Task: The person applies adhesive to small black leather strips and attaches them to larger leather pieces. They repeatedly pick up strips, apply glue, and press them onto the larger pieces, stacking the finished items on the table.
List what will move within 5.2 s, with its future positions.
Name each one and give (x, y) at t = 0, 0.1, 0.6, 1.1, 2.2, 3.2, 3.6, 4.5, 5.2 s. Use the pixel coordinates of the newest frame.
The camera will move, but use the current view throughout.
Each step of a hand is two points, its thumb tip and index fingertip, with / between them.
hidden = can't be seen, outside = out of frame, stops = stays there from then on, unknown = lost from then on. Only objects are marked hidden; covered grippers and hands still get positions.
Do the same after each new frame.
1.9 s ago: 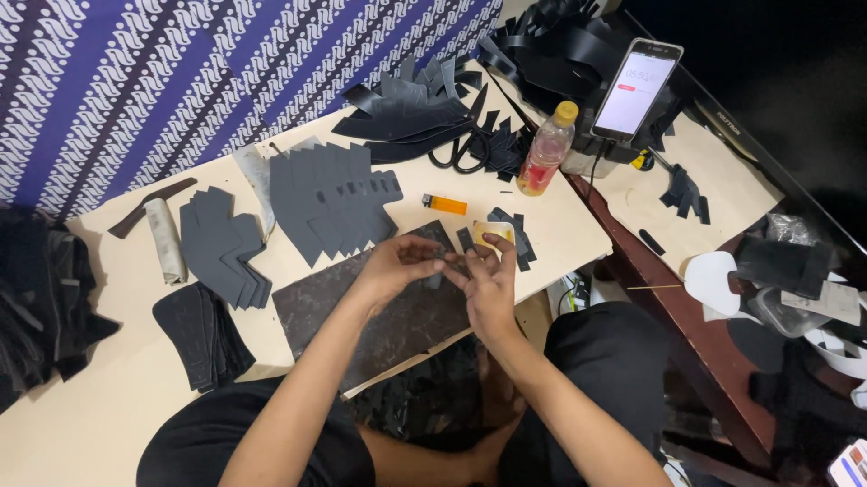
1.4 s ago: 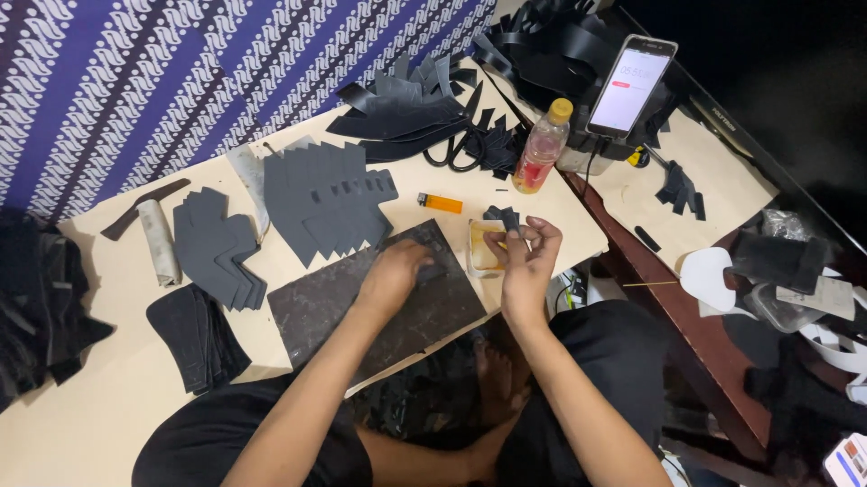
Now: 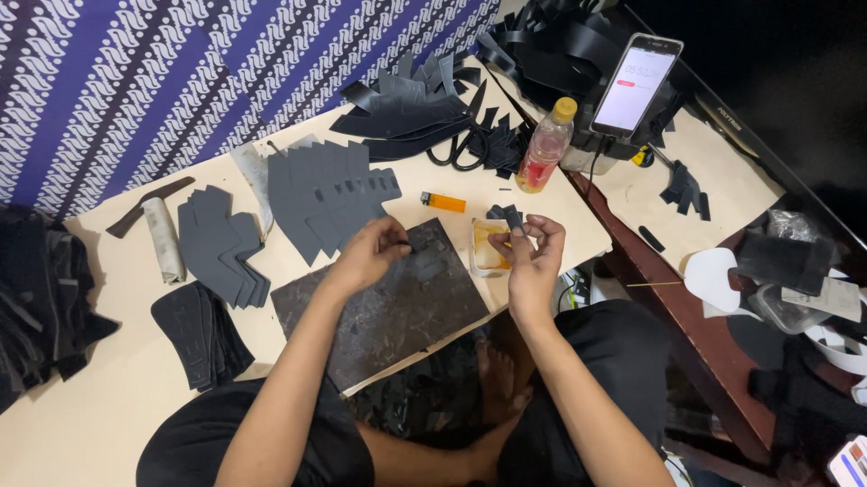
small black leather strip: (513, 219) (514, 219) (514, 219) (513, 220) (429, 231) (481, 233) (453, 243) (447, 255) (443, 255)
small black leather strip: (428, 269) (428, 269) (420, 262) (406, 266) (389, 247) hidden hidden hidden hidden
left hand: (407, 252)/(404, 242) (408, 245)/(405, 235) (412, 263)/(411, 260) (395, 267)/(398, 258) (373, 249)/(379, 243) (441, 259)/(411, 228) (456, 241)/(463, 235) (448, 257)/(447, 256) (445, 257)/(449, 259)
right hand: (519, 232)/(531, 216) (518, 232)/(530, 216) (521, 232)/(533, 218) (517, 232)/(529, 217) (440, 238)/(447, 220) (493, 242)/(515, 212) (463, 261)/(489, 233) (475, 277)/(457, 247) (471, 274)/(454, 257)

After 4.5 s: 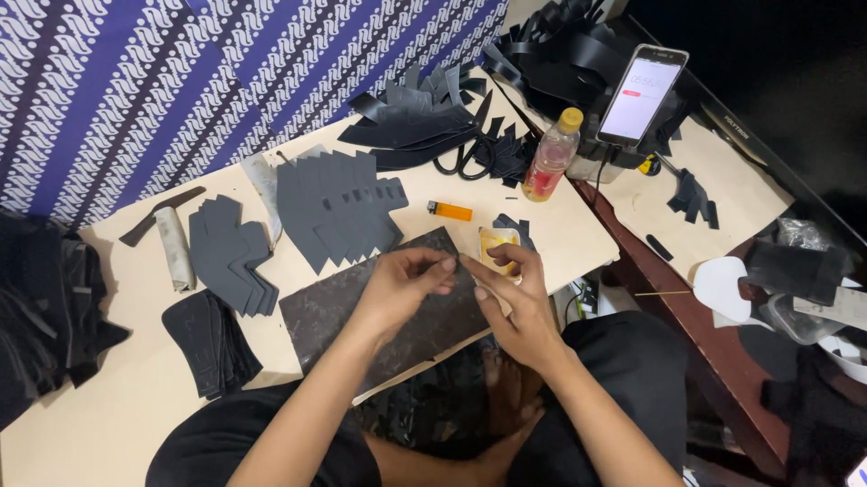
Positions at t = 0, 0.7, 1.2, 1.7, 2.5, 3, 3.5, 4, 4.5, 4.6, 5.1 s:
small black leather strip: (451, 262) (448, 262) (451, 264) (443, 257) (415, 258) (416, 258) (416, 258) hidden hidden hidden hidden
small black leather strip: hidden hidden hidden hidden hidden hidden (529, 243) (548, 219) (531, 226) stops
left hand: (452, 264)/(451, 263) (450, 264)/(454, 266) (451, 265)/(453, 263) (437, 254)/(445, 255) (409, 262)/(412, 259) (396, 256)/(400, 245) (404, 253)/(405, 247) (414, 257)/(412, 249) (403, 256)/(410, 238) (401, 255)/(407, 238) (400, 235)/(399, 225)
right hand: (480, 284)/(462, 255) (475, 281)/(459, 264) (494, 286)/(464, 269) (486, 272)/(464, 254) (549, 239)/(552, 218) (538, 249)/(550, 216) (529, 257)/(540, 228) (549, 231)/(575, 206) (532, 237)/(555, 211) stops

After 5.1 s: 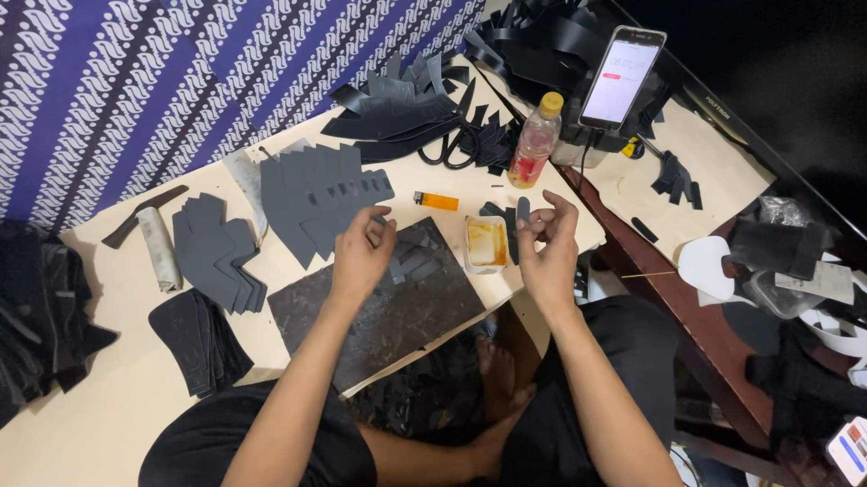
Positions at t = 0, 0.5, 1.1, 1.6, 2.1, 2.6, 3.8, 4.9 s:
small black leather strip: (523, 211) (467, 246) (422, 255) (426, 253) (446, 268) (446, 271) (402, 257) (412, 258)
left hand: (390, 226)/(388, 216) (429, 237)/(416, 203) (417, 250)/(421, 245) (427, 258)/(426, 253) (442, 275)/(439, 274) (445, 280)/(442, 282) (391, 254)/(392, 245) (399, 255)/(409, 255)
right hand: (523, 225)/(546, 197) (486, 258)/(507, 202) (466, 262)/(485, 244) (483, 270)/(490, 271) (481, 282)/(457, 269) (483, 275)/(453, 270) (557, 226)/(549, 203) (548, 231)/(546, 209)

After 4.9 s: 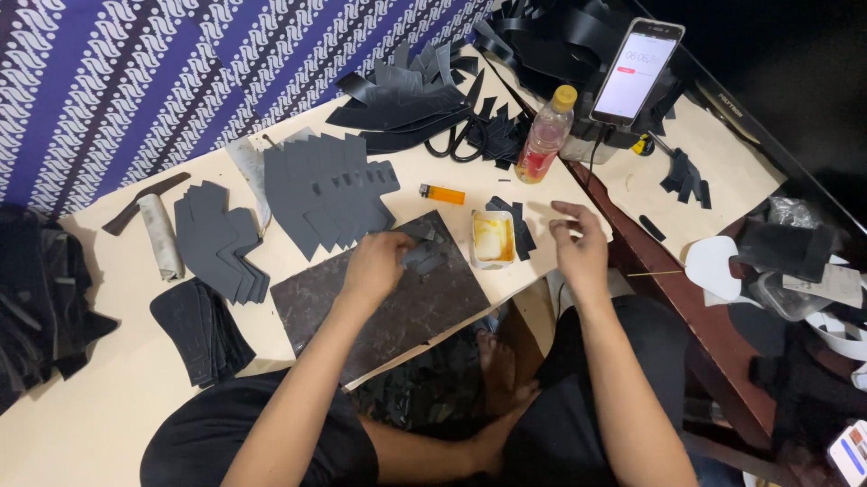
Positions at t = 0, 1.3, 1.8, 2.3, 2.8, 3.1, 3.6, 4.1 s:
large black leather piece: hidden hidden (267, 186) (267, 186) (268, 184) (272, 221) (534, 266) (519, 278)
left hand: (402, 248)/(412, 249) (491, 274)/(473, 206) (504, 279)/(466, 190) (317, 181)/(305, 186) (289, 198)/(266, 199) (269, 154)/(291, 177) (392, 254)/(401, 242) (382, 256)/(381, 242)
right hand: (555, 227)/(553, 206) (518, 256)/(510, 227) (567, 232)/(569, 207) (491, 278)/(533, 208) (513, 255)/(557, 203) (541, 224)/(541, 203) (549, 258)/(514, 209) (525, 253)/(503, 224)

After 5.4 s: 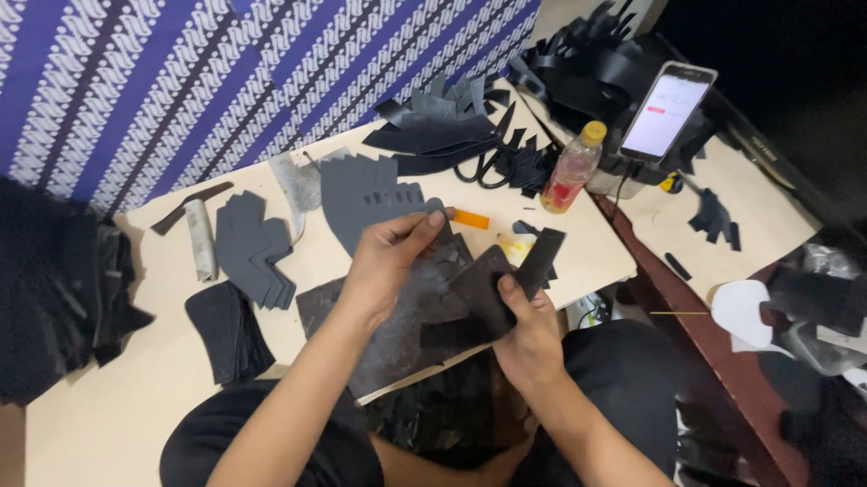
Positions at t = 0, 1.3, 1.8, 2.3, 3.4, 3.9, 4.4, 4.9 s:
large black leather piece: (488, 291) (441, 307) (427, 306) (428, 303) (421, 305) (424, 305) (422, 302) (431, 302)
small black leather strip with rounded tip: (438, 221) (444, 244) (442, 246) (442, 247) (447, 248) (443, 257) (444, 252) (459, 241)
left hand: (443, 216)/(446, 220) (440, 258)/(446, 263) (438, 261)/(444, 266) (440, 261)/(445, 267) (452, 280)/(450, 280) (460, 288)/(449, 283) (454, 287)/(457, 265) (448, 282)/(454, 278)
right hand: (503, 276)/(498, 279) (473, 298)/(494, 284) (472, 298)/(488, 285) (473, 295)/(487, 284) (474, 294)/(488, 285) (471, 296)/(491, 288) (473, 295)/(492, 285) (485, 288)/(497, 281)

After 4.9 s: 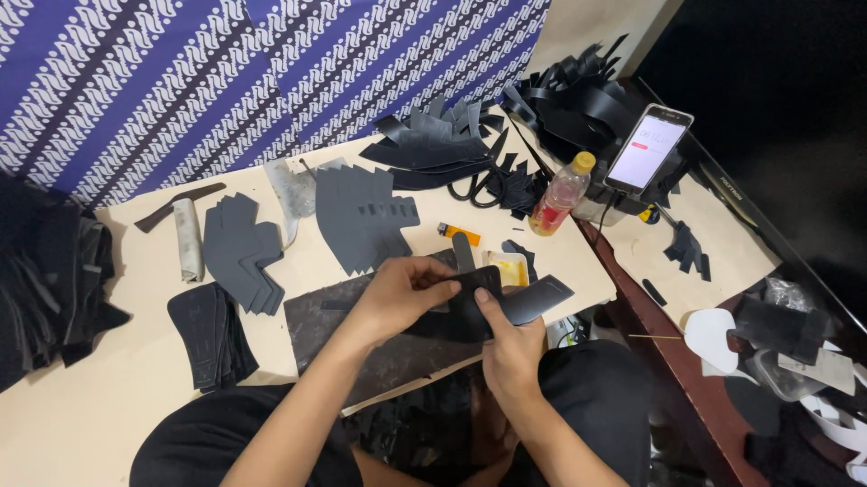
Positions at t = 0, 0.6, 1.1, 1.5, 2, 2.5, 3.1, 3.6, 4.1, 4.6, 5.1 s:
large black leather piece: (471, 303) (471, 308) (464, 315) (464, 311) (466, 309) (463, 304) (460, 303) (457, 306) (433, 230) (370, 214) (370, 214)
small black leather strip with rounded tip: (463, 252) (464, 257) (451, 261) (457, 259) (459, 255) (456, 254) (446, 253) (445, 259) (419, 188) hidden hidden
small black leather strip: (337, 304) (337, 304) (337, 304) (337, 304) (337, 304) (337, 304) (337, 304) (337, 304) (337, 304) (348, 300) (426, 284)
left hand: (452, 290)/(457, 287) (460, 290)/(458, 289) (459, 287)/(444, 296) (463, 278)/(454, 281) (466, 290)/(454, 282) (447, 258)/(453, 276) (451, 267)/(447, 283) (457, 282)/(443, 285) (325, 200)/(329, 202) (342, 316)/(346, 296) (440, 303)/(441, 287)
right hand: (485, 299)/(497, 292) (482, 304)/(499, 297) (474, 310)/(491, 301) (478, 297)/(499, 288) (479, 294)/(498, 287) (476, 294)/(496, 289) (456, 299)/(471, 299) (458, 304)/(474, 299) (446, 246)/(454, 236) (423, 230)/(435, 221) (451, 282)/(435, 283)

